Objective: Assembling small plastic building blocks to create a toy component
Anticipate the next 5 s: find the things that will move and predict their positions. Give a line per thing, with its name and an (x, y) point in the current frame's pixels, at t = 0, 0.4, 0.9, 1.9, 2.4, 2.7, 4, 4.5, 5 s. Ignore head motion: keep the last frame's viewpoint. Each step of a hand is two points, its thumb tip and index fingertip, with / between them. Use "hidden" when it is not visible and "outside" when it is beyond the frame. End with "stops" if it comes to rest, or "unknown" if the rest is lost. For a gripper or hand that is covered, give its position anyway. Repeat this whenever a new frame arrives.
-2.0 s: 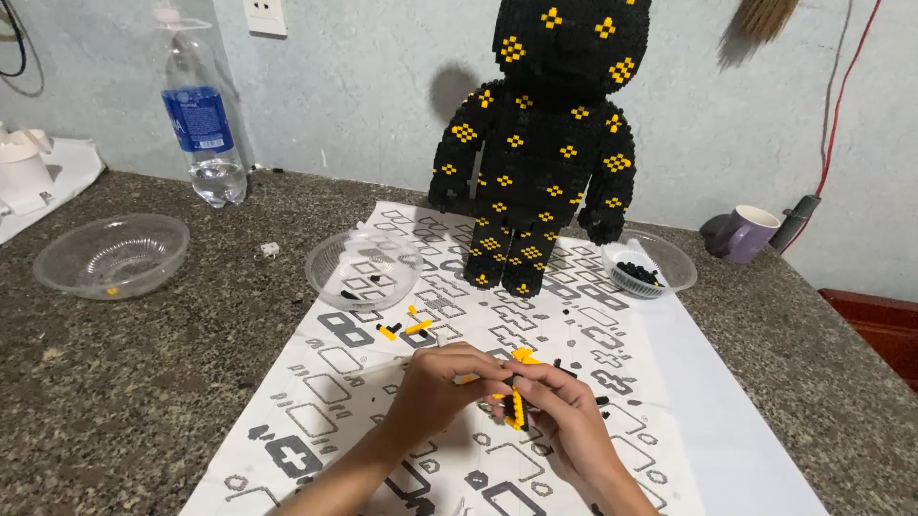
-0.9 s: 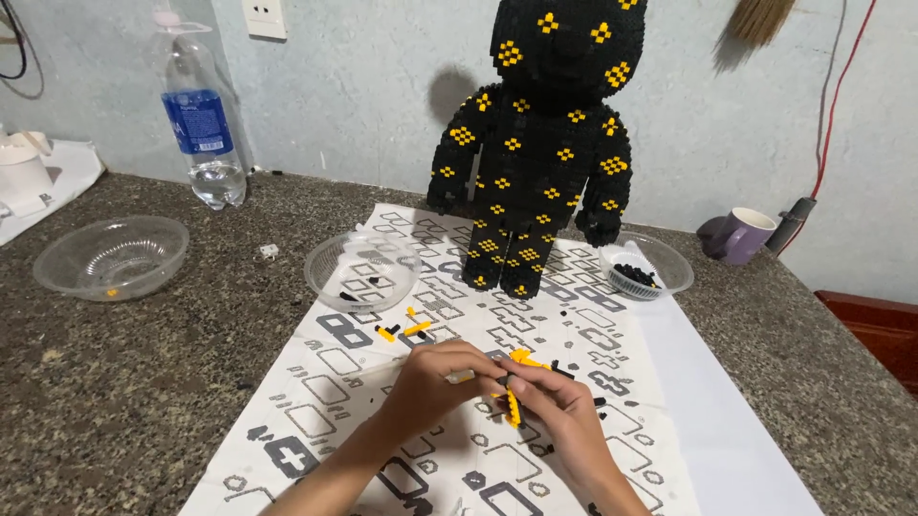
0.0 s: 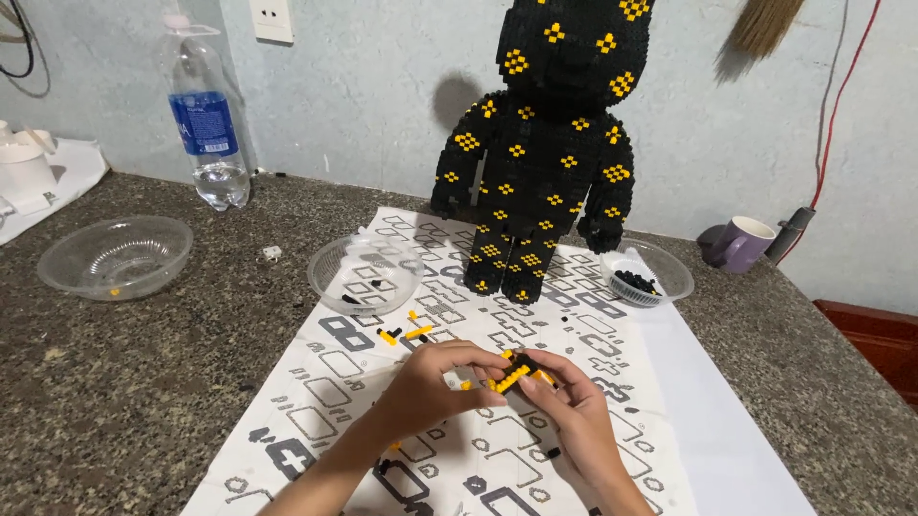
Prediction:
black and yellow block assembly: (514, 371) (507, 365) (511, 359) (574, 353) (524, 390) (511, 416) (493, 425) stops
left hand: (503, 401)/(508, 369) (493, 379)/(495, 375) (501, 375)/(495, 338) (459, 353)/(462, 353) (497, 380)/(507, 363) (498, 391)/(510, 383) (481, 387)/(473, 391) (480, 380)/(473, 385) (476, 372)/(478, 376)
right hand: (523, 382)/(523, 354) (517, 391)/(532, 342) (524, 391)/(534, 342) (598, 345)/(570, 325) (533, 365)/(506, 371) (512, 383)/(492, 399) (584, 394)/(568, 371) (595, 393)/(578, 363) (584, 394)/(568, 368)

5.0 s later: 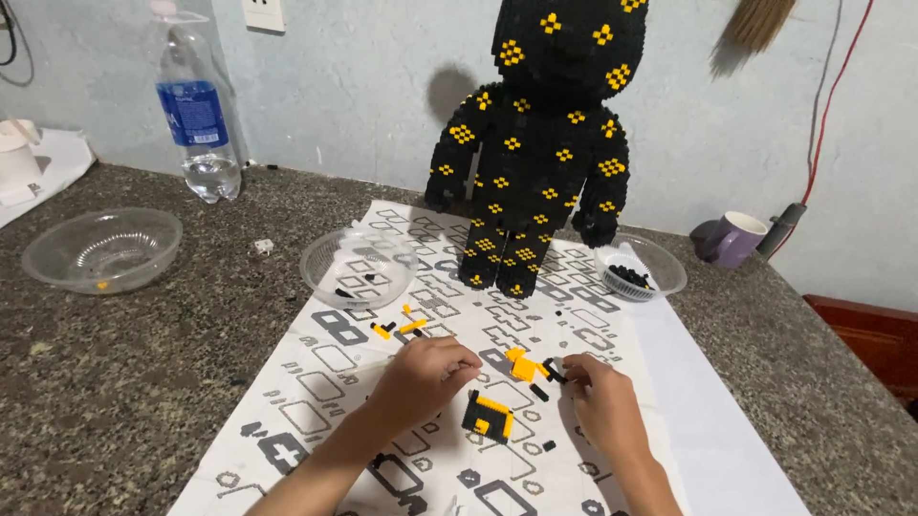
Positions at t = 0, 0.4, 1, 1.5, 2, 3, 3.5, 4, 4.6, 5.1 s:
black and yellow block assembly: (488, 417) (488, 417) (488, 417) (488, 417) (488, 417) (508, 398) (509, 384) (501, 388) (511, 381) (514, 374)
small translucent white brick separator: (558, 365) (565, 362) (547, 362) (494, 379) (492, 377) (488, 374) hidden hidden hidden hidden
left hand: (472, 366)/(474, 370) (474, 365)/(473, 369) (477, 373)/(476, 376) (471, 389)/(475, 395) (491, 386)/(499, 386) (481, 370)/(492, 370) (493, 374)/(503, 363) (494, 379)/(502, 371) (495, 381)/(500, 366) (499, 382)/(498, 363)
right hand: (580, 388)/(563, 362) (590, 388)/(572, 358) (552, 366)/(546, 363) (514, 385)/(498, 378) (500, 401)/(500, 362) (502, 423)/(497, 366) (494, 403)/(506, 358) (496, 400)/(501, 360) (506, 394)/(513, 351) (510, 390)/(514, 350)

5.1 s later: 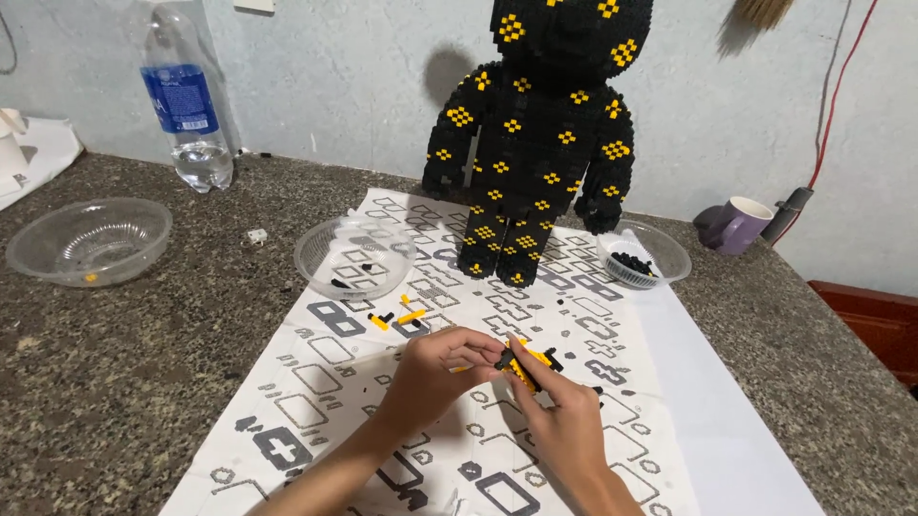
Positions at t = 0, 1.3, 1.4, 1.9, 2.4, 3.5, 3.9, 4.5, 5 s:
black and yellow block assembly: (515, 365) (512, 370) (512, 371) (509, 372) (506, 372) (506, 383) (501, 377) (491, 380) (496, 398)
left hand: (500, 373)/(498, 353) (493, 368)/(493, 356) (496, 370)/(494, 356) (495, 370)/(494, 357) (489, 371)/(490, 361) (489, 374)/(481, 369) (493, 362)/(491, 353) (485, 354)/(468, 353) (494, 370)/(477, 375)
right hand: (511, 380)/(515, 340) (501, 385)/(514, 343) (504, 385)/(515, 345) (503, 386)/(513, 347) (502, 386)/(510, 350) (494, 395)/(504, 354) (489, 397)/(507, 348) (483, 419)/(499, 346) (483, 430)/(501, 361)

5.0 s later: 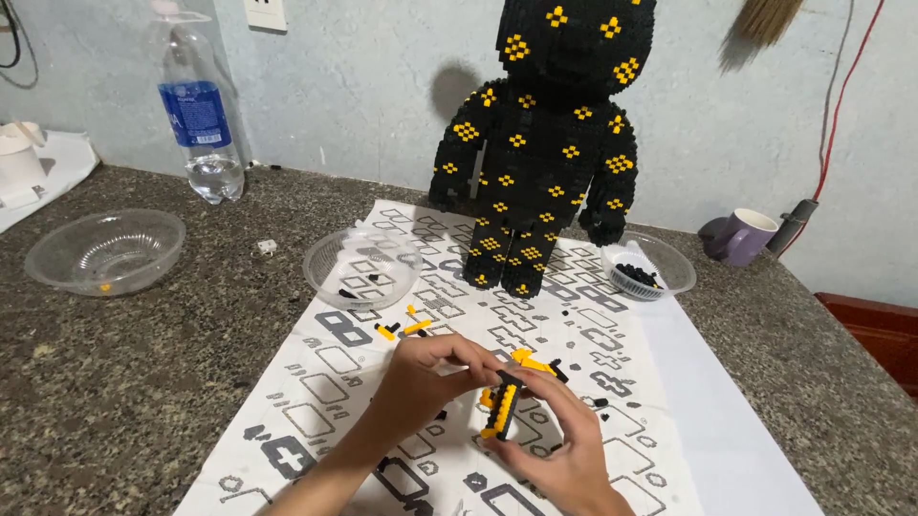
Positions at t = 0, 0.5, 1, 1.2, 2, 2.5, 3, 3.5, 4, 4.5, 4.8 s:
black and yellow block assembly: (501, 407) (500, 411) (501, 410) (501, 409) (502, 408) (502, 402) (501, 395) (515, 384) (520, 386) stops
left hand: (498, 379)/(482, 384) (494, 385)/(479, 387) (496, 385)/(492, 385) (497, 389)/(498, 381) (503, 385)/(505, 379) (505, 387)/(510, 371) (501, 381)/(511, 362) (488, 364)/(499, 352) (496, 375)/(506, 361) stops
right hand: (488, 439)/(506, 371) (488, 445)/(514, 371) (483, 441)/(519, 370) (482, 440)/(516, 372) (483, 442)/(510, 369) (491, 435)/(517, 364) (490, 435)/(520, 365) (538, 374)/(504, 368) stops

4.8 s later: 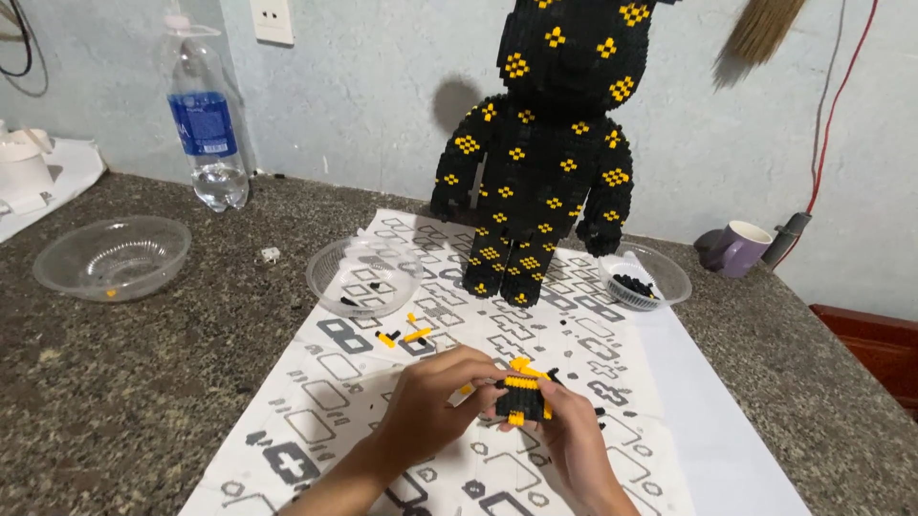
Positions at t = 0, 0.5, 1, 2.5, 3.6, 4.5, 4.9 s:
black and yellow block assembly: (522, 398) (523, 400) (523, 400) (510, 399) (509, 402) (517, 410) (498, 426)
small translucent white brick separator: hidden hidden hidden hidden hidden (442, 357) (484, 386)
left hand: (498, 384)/(506, 376) (499, 388)/(510, 377) (501, 387)/(509, 378) (497, 384)/(507, 364) (493, 385)/(502, 370) (428, 365)/(430, 353) (480, 380)/(484, 384)
right hand: (540, 380)/(502, 382) (540, 378)/(500, 384) (541, 381)/(504, 385) (494, 428)/(512, 363) (489, 438)/(511, 368) (509, 394)/(494, 375) (496, 410)/(493, 392)

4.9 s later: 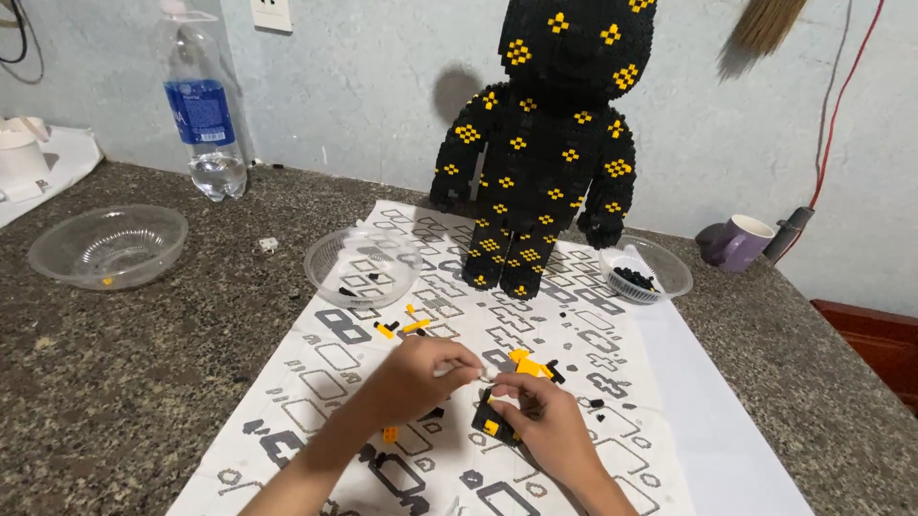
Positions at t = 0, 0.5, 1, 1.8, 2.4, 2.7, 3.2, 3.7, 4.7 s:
small translucent white brick separator: (483, 378) (500, 370) hidden hidden (510, 367) (577, 357) hidden hidden hidden
tiny black brick: hidden hidden hidden hidden (425, 340) (448, 353) (500, 382) (503, 382) (504, 392)
left hand: (480, 372)/(484, 376) (485, 371)/(488, 372) (437, 365)/(438, 376) (485, 406)/(496, 379) (417, 346)/(429, 334) (422, 335)/(427, 330) (508, 383)/(515, 372) (507, 382)/(510, 370) (498, 389)/(502, 391)
right hand: (496, 403)/(493, 384) (495, 402)/(493, 388) (503, 405)/(491, 385) (506, 406)/(496, 378) (515, 391)/(510, 370) (593, 366)/(586, 354) (513, 390)/(505, 364) (513, 385)/(507, 358) (509, 393)/(505, 365)

